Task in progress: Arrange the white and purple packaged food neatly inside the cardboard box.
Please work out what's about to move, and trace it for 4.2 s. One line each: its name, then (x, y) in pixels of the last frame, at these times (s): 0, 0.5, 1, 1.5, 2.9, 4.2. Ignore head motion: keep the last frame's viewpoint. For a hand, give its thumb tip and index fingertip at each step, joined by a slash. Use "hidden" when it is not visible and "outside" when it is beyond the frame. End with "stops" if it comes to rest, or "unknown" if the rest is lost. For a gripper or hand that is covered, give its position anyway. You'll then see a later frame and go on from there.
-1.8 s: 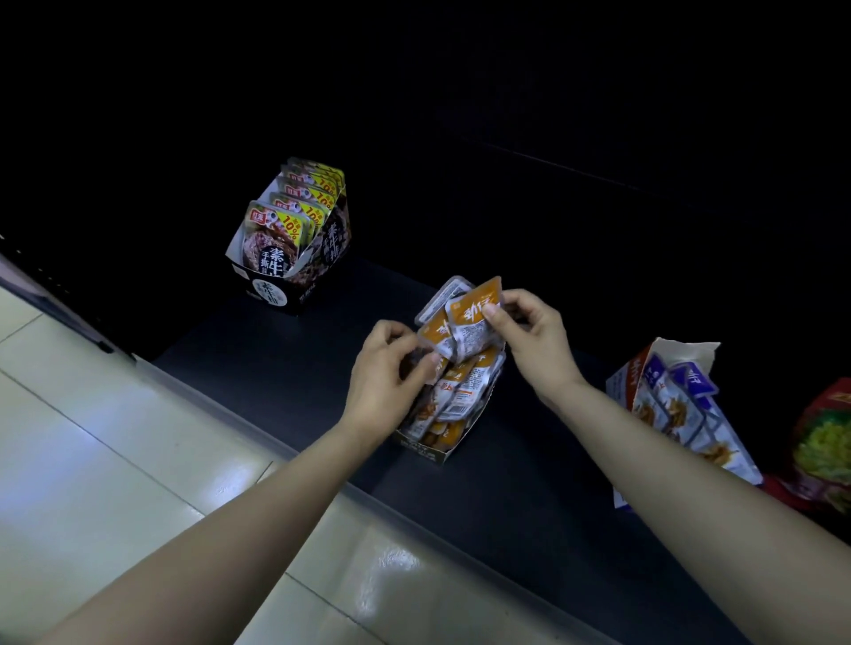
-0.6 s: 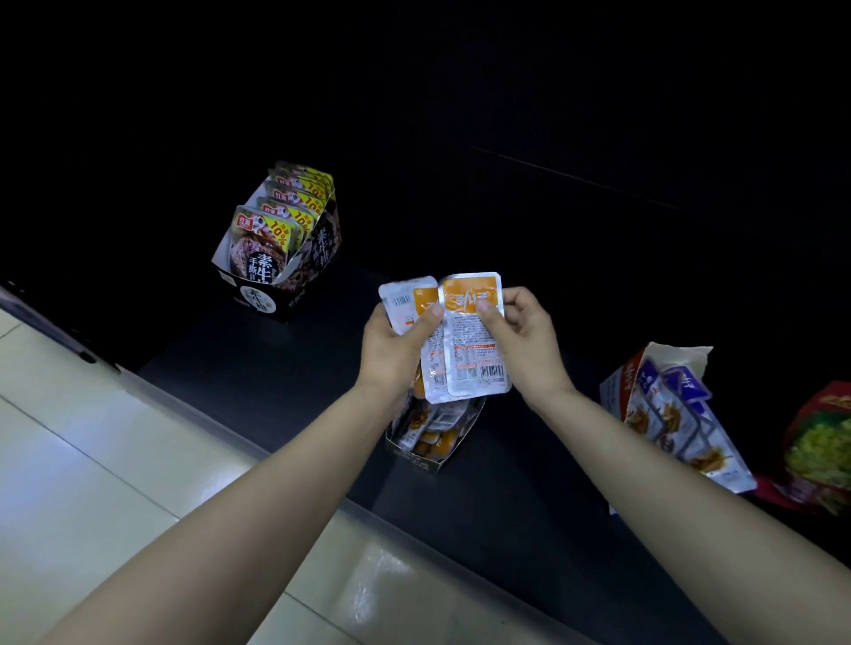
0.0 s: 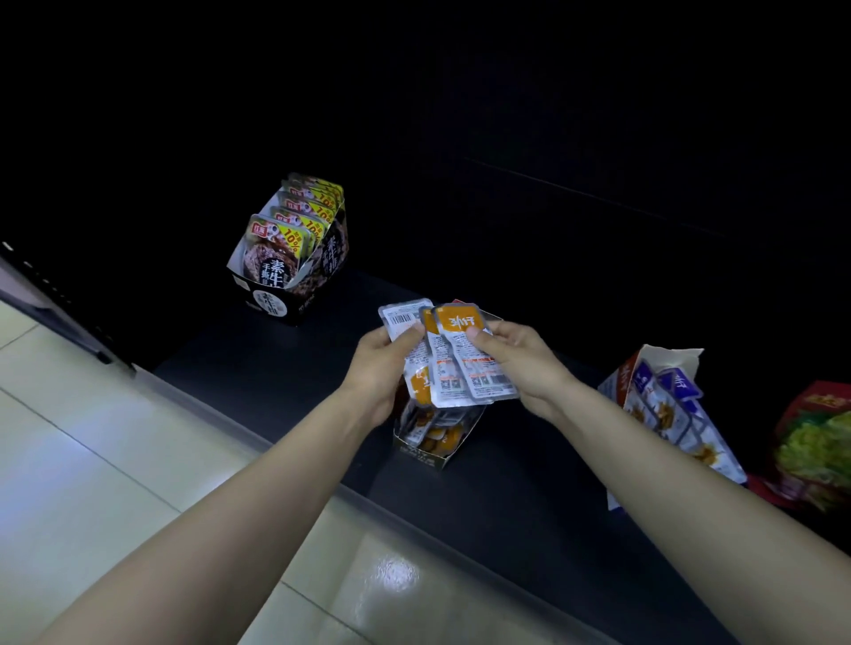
stack of orange and white snack packets: (449, 354) (451, 346) (500, 307) (455, 330) (434, 332) (378, 365)
orange and white snack packet: (410, 343) (416, 336) (416, 299) (418, 328) hidden hidden
left hand: (423, 331)/(435, 330) (395, 331)/(407, 303) (392, 308)/(393, 314) (413, 332)/(417, 318) (442, 319)/(427, 306) (397, 347)/(367, 331)
right hand: (466, 329)/(460, 331) (480, 324)/(472, 326) (517, 290)/(497, 292) (482, 309)/(478, 304) (431, 341)/(430, 310) (499, 307)/(492, 307)

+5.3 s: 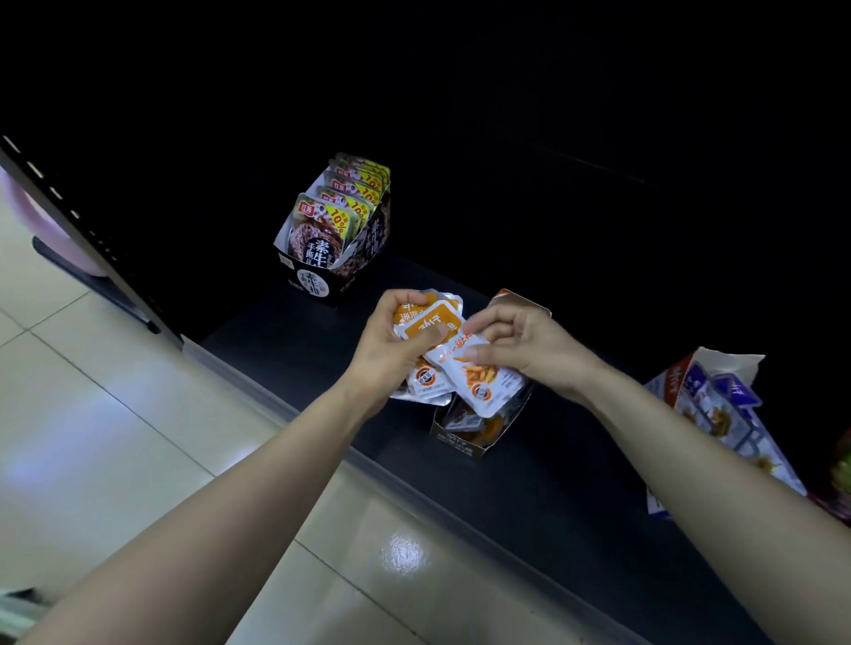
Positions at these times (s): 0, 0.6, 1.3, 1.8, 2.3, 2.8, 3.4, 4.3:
stack of orange and white snack packets: (423, 346) (439, 331) (427, 322) (409, 333) (429, 338) (431, 339) (439, 325) (425, 329)
orange and white snack packet: (465, 359) (459, 329) (440, 325) (421, 337) (442, 349) hidden hidden hidden
orange and white snack packet: hidden hidden hidden (487, 345) (491, 327) (464, 325) (454, 319) (435, 329)
left hand: (443, 330)/(428, 306) (438, 322)/(419, 277) (429, 316)/(432, 306) (415, 328)/(414, 317) (456, 329)/(445, 322) (445, 320)/(435, 319) (446, 320)/(427, 299) (428, 325)/(422, 304)
right hand: (464, 359)/(466, 337) (454, 344)/(467, 287) (503, 334)/(494, 290) (499, 343)/(499, 341) (496, 319)/(504, 305) (506, 346)/(479, 325) (469, 340)/(473, 289) (508, 362)/(499, 348)

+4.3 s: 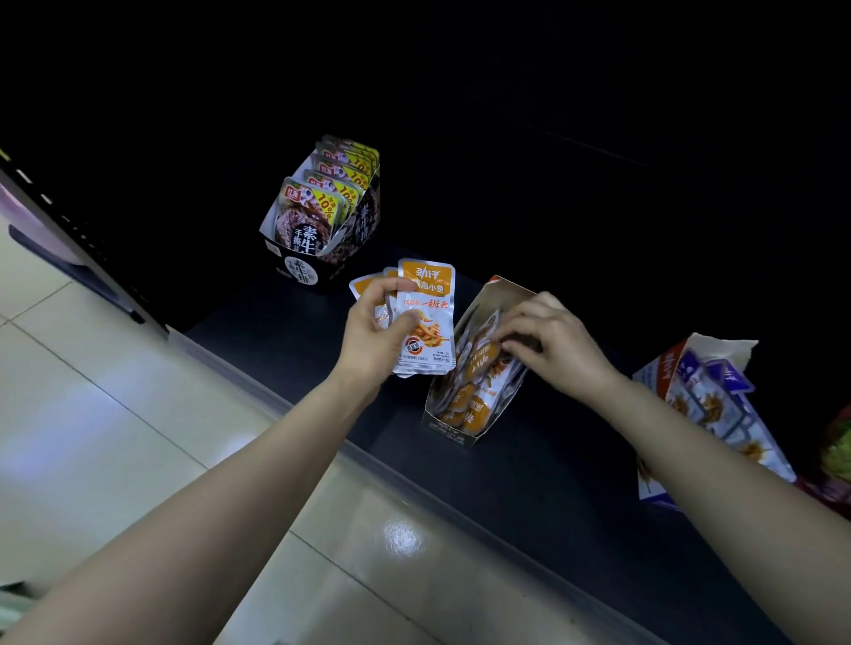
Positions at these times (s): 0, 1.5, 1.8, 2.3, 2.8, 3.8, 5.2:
stack of orange and white snack packets: (415, 317) (416, 322) (425, 325) (435, 318) (428, 318) (425, 322) (452, 327)
orange and white snack packet: (481, 352) (449, 330) (449, 327) (454, 318) (440, 318) (436, 322) hidden
orange and white snack packet: hidden hidden hidden hidden hidden (506, 320) (473, 325)
left hand: (418, 313)/(412, 291) (417, 288)/(434, 294) (433, 310)/(425, 295) (437, 309)/(438, 293) (438, 320)/(428, 299) (439, 323)/(431, 303) (451, 318)/(441, 306)
right hand: (500, 350)/(491, 336) (459, 328)/(457, 285) (457, 334)/(462, 284) (459, 323)/(471, 276) (523, 357)/(499, 324) (538, 281)/(534, 283) (492, 293)/(497, 312)

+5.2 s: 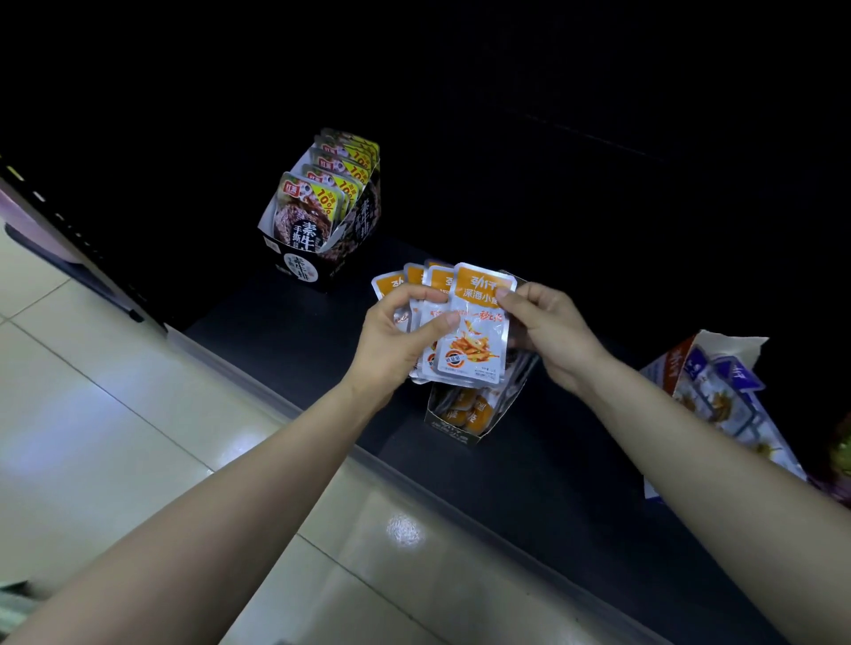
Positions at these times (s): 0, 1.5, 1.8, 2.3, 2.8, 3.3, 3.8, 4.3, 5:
stack of orange and white snack packets: (455, 326) (393, 312) (409, 313) (412, 321) (410, 319) (425, 324) (432, 318) (438, 316) (449, 315)
orange and white snack packet: (476, 323) (407, 312) (425, 313) (430, 337) (424, 321) (441, 313) (455, 298) hidden hidden
orange and white snack packet: hidden (470, 345) (498, 298) (446, 333) (491, 305) (500, 358) (470, 348) (461, 321) (457, 329)
left hand: (453, 317)/(444, 305) (403, 309)/(393, 294) (421, 310)/(412, 294) (425, 329)/(421, 304) (420, 316)/(412, 300) (436, 329)/(431, 313) (448, 334)/(442, 320) (435, 325)/(430, 307) (453, 310)/(442, 252)
right hand: (495, 290)/(501, 310) (482, 315)/(483, 319) (521, 281)/(522, 287) (440, 345)/(435, 307) (492, 309)/(480, 289) (511, 359)/(500, 342) (474, 340)/(487, 304) (487, 296)/(480, 298) (464, 298)/(463, 295)

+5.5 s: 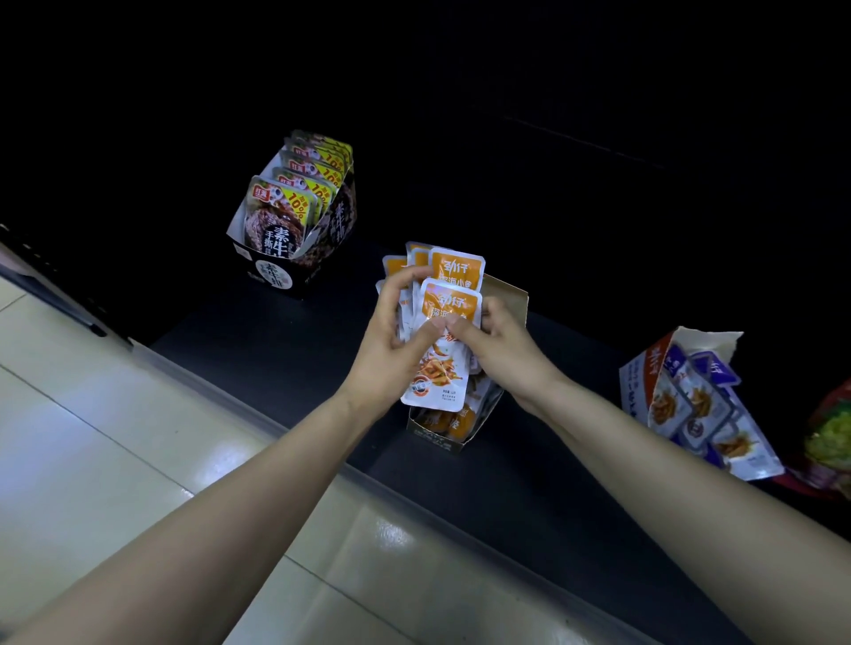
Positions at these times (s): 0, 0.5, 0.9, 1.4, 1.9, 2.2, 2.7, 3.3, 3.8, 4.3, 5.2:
stack of orange and white snack packets: (441, 326) (410, 328) (403, 329) (395, 331) (406, 335) (400, 336) (398, 346) (398, 352) (408, 346) (412, 339) (418, 341)
orange and white snack packet: (441, 346) (410, 346) (403, 347) (395, 351) (407, 356) (402, 356) (398, 366) (399, 372) (409, 366) (416, 359) hidden
orange and white snack packet: hidden hidden hidden hidden hidden hidden (469, 384) (485, 372) (481, 313) (464, 348) (431, 344)
left hand: (447, 317)/(434, 275) (411, 318)/(412, 308) (404, 321)/(403, 311) (402, 326)/(393, 315) (422, 329)/(413, 296) (417, 330)/(410, 297) (415, 340)/(408, 304) (416, 345)/(409, 309) (424, 341)/(415, 306) (428, 334)/(417, 299) (424, 330)/(412, 300)
right hand: (447, 312)/(456, 307) (478, 351)/(474, 322) (468, 371)/(455, 351) (465, 347)/(459, 315) (426, 325)/(405, 307) (472, 330)/(460, 300) (482, 387)/(471, 376) (501, 378)/(508, 364) (489, 327)/(503, 312) (434, 326)/(443, 337) (433, 348)/(445, 292)

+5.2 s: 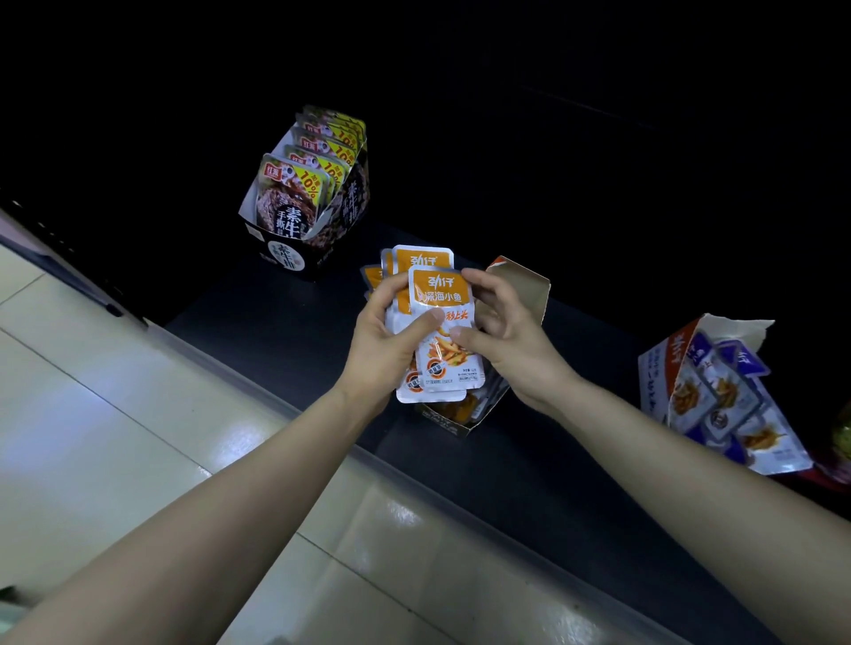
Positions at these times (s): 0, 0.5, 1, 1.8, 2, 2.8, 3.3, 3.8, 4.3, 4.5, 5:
stack of orange and white snack packets: (432, 324) (443, 320) (434, 320) (416, 323) (421, 327) (412, 329) (407, 331) (403, 333) (391, 337) stops
orange and white snack packet: (445, 328) (454, 329) (444, 334) (425, 335) (429, 339) (422, 341) (416, 343) (410, 344) (399, 349) stops
left hand: (438, 314)/(426, 282) (448, 311)/(432, 249) (444, 308)/(447, 290) (427, 315)/(423, 295) (431, 320)/(427, 300) (423, 322)/(417, 301) (417, 325)/(414, 306) (412, 325)/(409, 306) (402, 331)/(399, 312) stops
right hand: (448, 332)/(460, 275) (456, 310)/(482, 246) (451, 309)/(467, 247) (503, 357)/(489, 317) (497, 379)/(489, 348) (500, 328)/(495, 278) (504, 333)/(498, 301) (472, 346)/(488, 333) (438, 363)/(465, 313) (447, 369)/(469, 309) (447, 368)/(452, 304)

